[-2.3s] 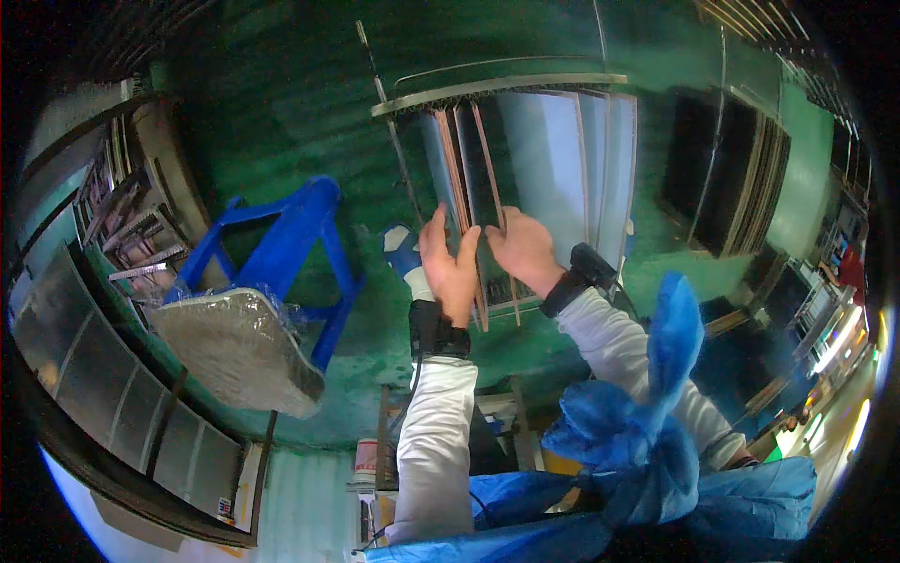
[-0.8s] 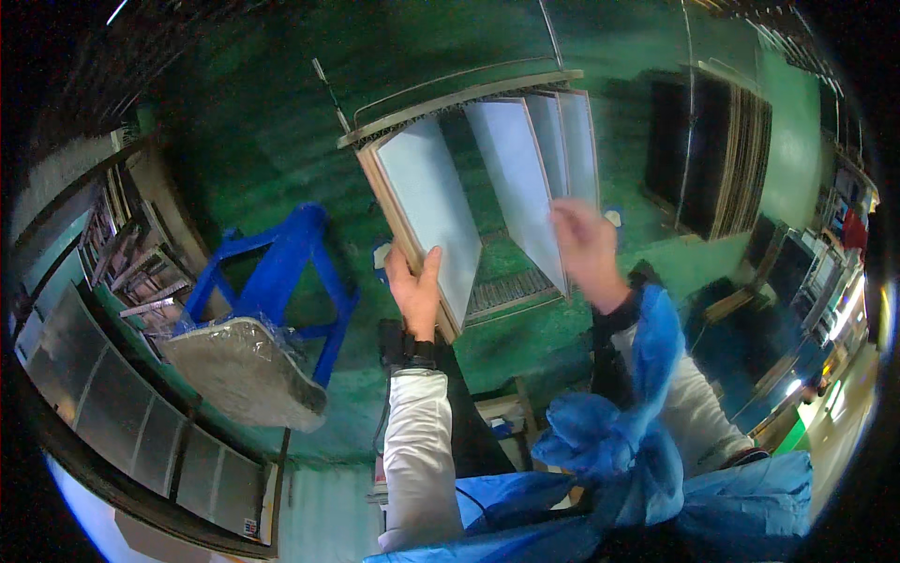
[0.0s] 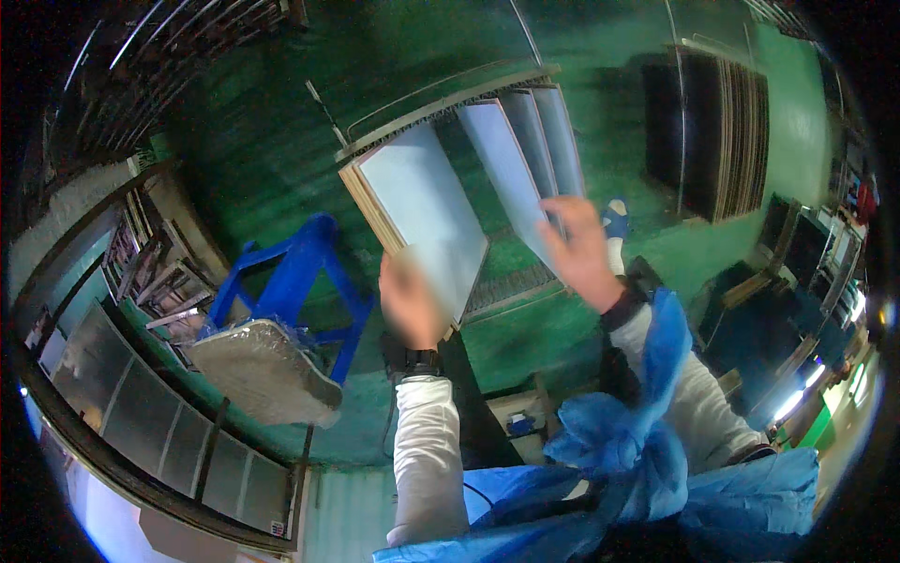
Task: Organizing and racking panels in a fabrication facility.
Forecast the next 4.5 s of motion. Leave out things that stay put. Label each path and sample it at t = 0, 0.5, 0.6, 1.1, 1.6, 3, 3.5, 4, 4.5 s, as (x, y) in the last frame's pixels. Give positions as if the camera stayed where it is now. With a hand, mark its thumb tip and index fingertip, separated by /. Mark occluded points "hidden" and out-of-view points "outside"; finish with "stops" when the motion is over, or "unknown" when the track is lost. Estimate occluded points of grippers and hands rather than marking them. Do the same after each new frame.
slotted metal panel rack: (468, 200) (468, 200) (468, 200) (491, 196) (446, 158) (416, 140) stops
stack of pale blue panels: (418, 214) (412, 227) (412, 227) (430, 217) (387, 189) (339, 162) stops
pale blue copper-edged panel: (506, 176) (506, 176) (506, 176) (532, 180) (500, 121) (442, 111) (393, 147) (364, 161) (373, 149)
left hand: (416, 268)/(388, 253) (416, 274)/(404, 263) (408, 286)/(401, 277) (436, 284)/(443, 279) (409, 260)/(417, 256) (476, 172)/(459, 171) (382, 206)/(378, 213) (357, 227)/(349, 231) (341, 237)/(335, 234)
right hand: (544, 227)/(549, 207) (500, 285)/(505, 280) (513, 293)/(517, 293) (568, 298)/(561, 292) (557, 252)/(551, 248) (592, 300)/(587, 302) (608, 299)/(604, 299) (532, 324)/(524, 326) (534, 347)/(527, 348)

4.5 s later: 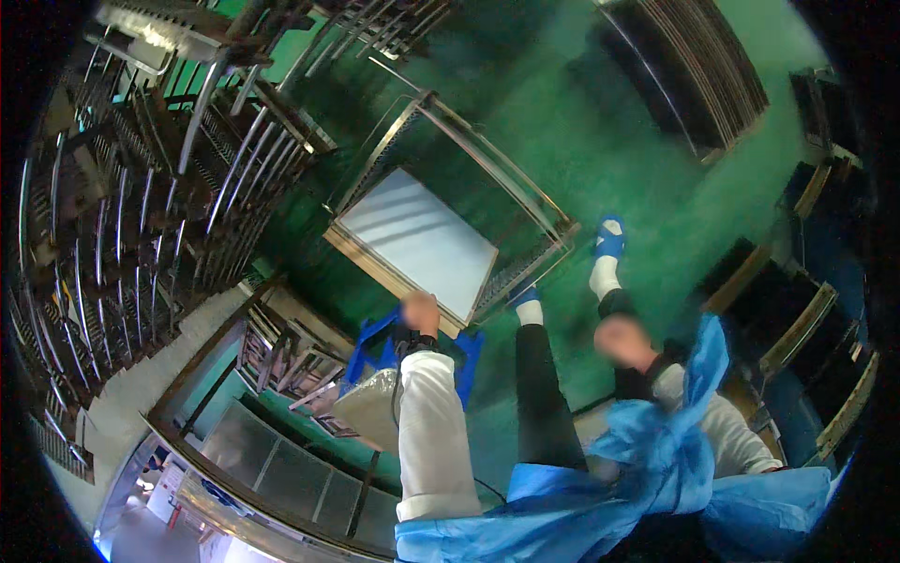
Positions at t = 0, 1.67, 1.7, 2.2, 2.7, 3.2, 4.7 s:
pale blue copper-edged panel: hidden hidden hidden hidden (410, 242) (417, 236) (424, 227)
left hand: (430, 297)/(425, 295) (501, 204)/(492, 217) (501, 202)/(492, 215) (463, 263)/(452, 262) (424, 297)/(416, 298) (443, 274)/(436, 281) (455, 262)/(453, 261)
right hand: (604, 333)/(599, 336) (635, 343)/(634, 345) (635, 343)/(634, 345) (633, 340)/(632, 341) (591, 369)/(592, 369) (537, 321)/(539, 322) (469, 279)/(478, 261)

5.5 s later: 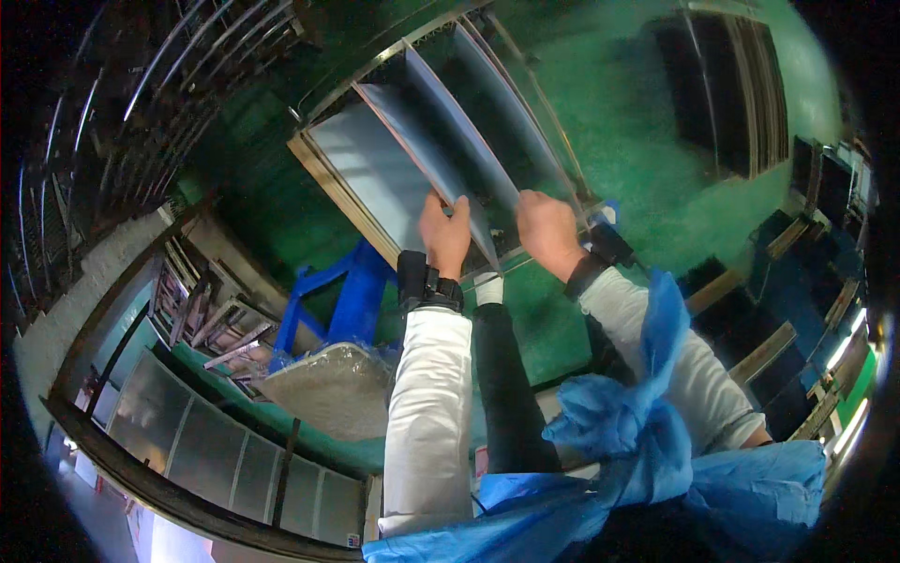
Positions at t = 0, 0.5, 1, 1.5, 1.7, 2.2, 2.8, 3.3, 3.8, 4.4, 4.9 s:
pale blue copper-edged panel: (467, 138) (489, 125) (488, 124) (498, 113) stops
pale blue copper-edged panel: (425, 155) (423, 153) (424, 151) (423, 157) (419, 149) (424, 156) (440, 146) (457, 136) (463, 133) stops
pale blue copper-edged panel: (418, 158) (416, 156) (417, 154) (413, 160) (408, 154) (407, 161) (405, 154) (414, 153) (420, 153) (441, 153) (434, 150)
left hand: (463, 201)/(450, 189) (461, 200)/(449, 191) (463, 199)/(450, 190) (462, 194)/(448, 189) (449, 191)/(449, 189) (449, 189)/(443, 187) (444, 195)/(439, 190) (448, 192)/(443, 188) (450, 194)/(446, 199) (467, 192)/(460, 195) (466, 190)/(457, 189)
right hand: (523, 208)/(526, 209) (535, 194)/(538, 190) (536, 204)/(542, 178) (538, 214)/(544, 181) (489, 237)/(497, 208) (466, 236)/(477, 212) (491, 215)/(493, 212) (503, 197)/(509, 194) (508, 203)/(517, 196) stops

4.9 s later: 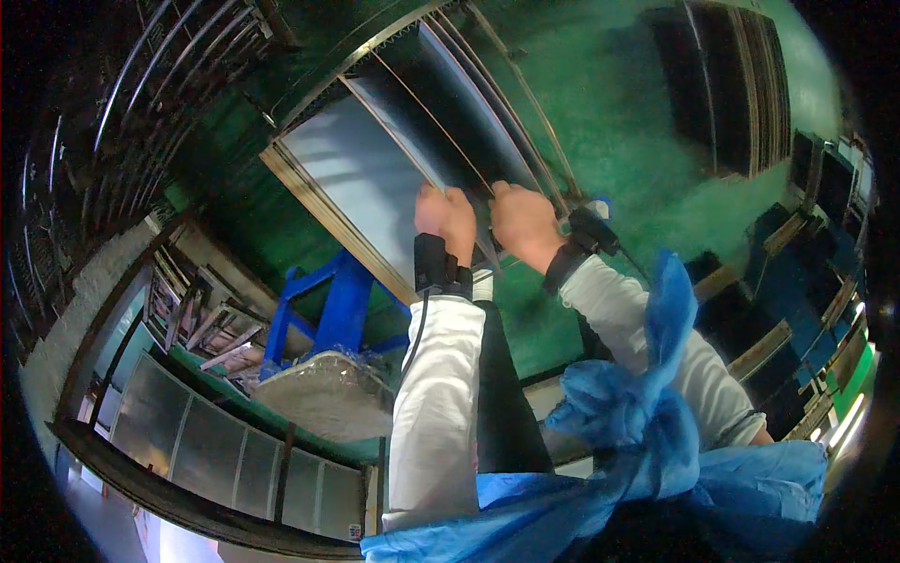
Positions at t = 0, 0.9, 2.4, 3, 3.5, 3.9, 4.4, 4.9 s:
pair of pale blue panels: hidden (357, 162) (386, 162) (393, 161) (408, 188) stops
left hand: (448, 193)/(439, 193) (424, 204)/(397, 185) (407, 198)/(367, 163) (416, 196)/(369, 163) (400, 181)/(364, 152) (275, 188)/(259, 183) (307, 201)/(306, 191) (295, 209)/(306, 199)
right hand: (497, 206)/(504, 199) (472, 234)/(473, 216) (469, 237)/(478, 227) (528, 65)/(538, 57) (530, 72)/(542, 73) (509, 52)/(510, 80) (518, 54)/(516, 64) (516, 57)/(512, 65)

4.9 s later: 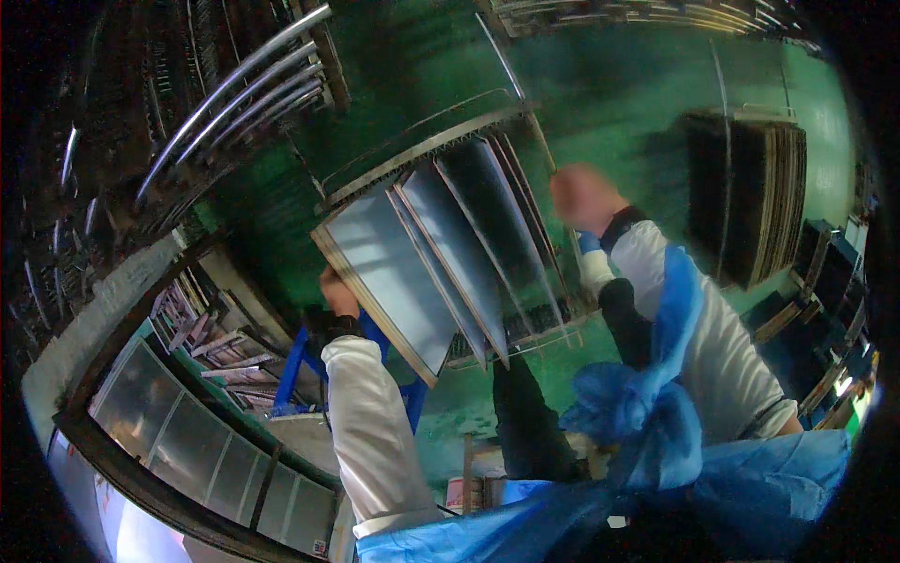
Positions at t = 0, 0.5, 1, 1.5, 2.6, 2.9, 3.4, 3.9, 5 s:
left hand: (328, 262)/(338, 254) (333, 267)/(342, 258) (343, 257)/(351, 253) (382, 166)/(380, 147) (394, 169)/(392, 150) (388, 174)/(385, 154) (386, 177)/(382, 152) (385, 236)/(370, 209) (435, 441)/(434, 428)
right hand: (560, 167)/(554, 176) (557, 150)/(567, 151) (503, 108)/(497, 97) (498, 118)/(492, 102) (590, 177)/(601, 177) (571, 206)/(578, 195) (562, 188)/(578, 198) (619, 267)/(630, 281) (599, 516)/(590, 508)

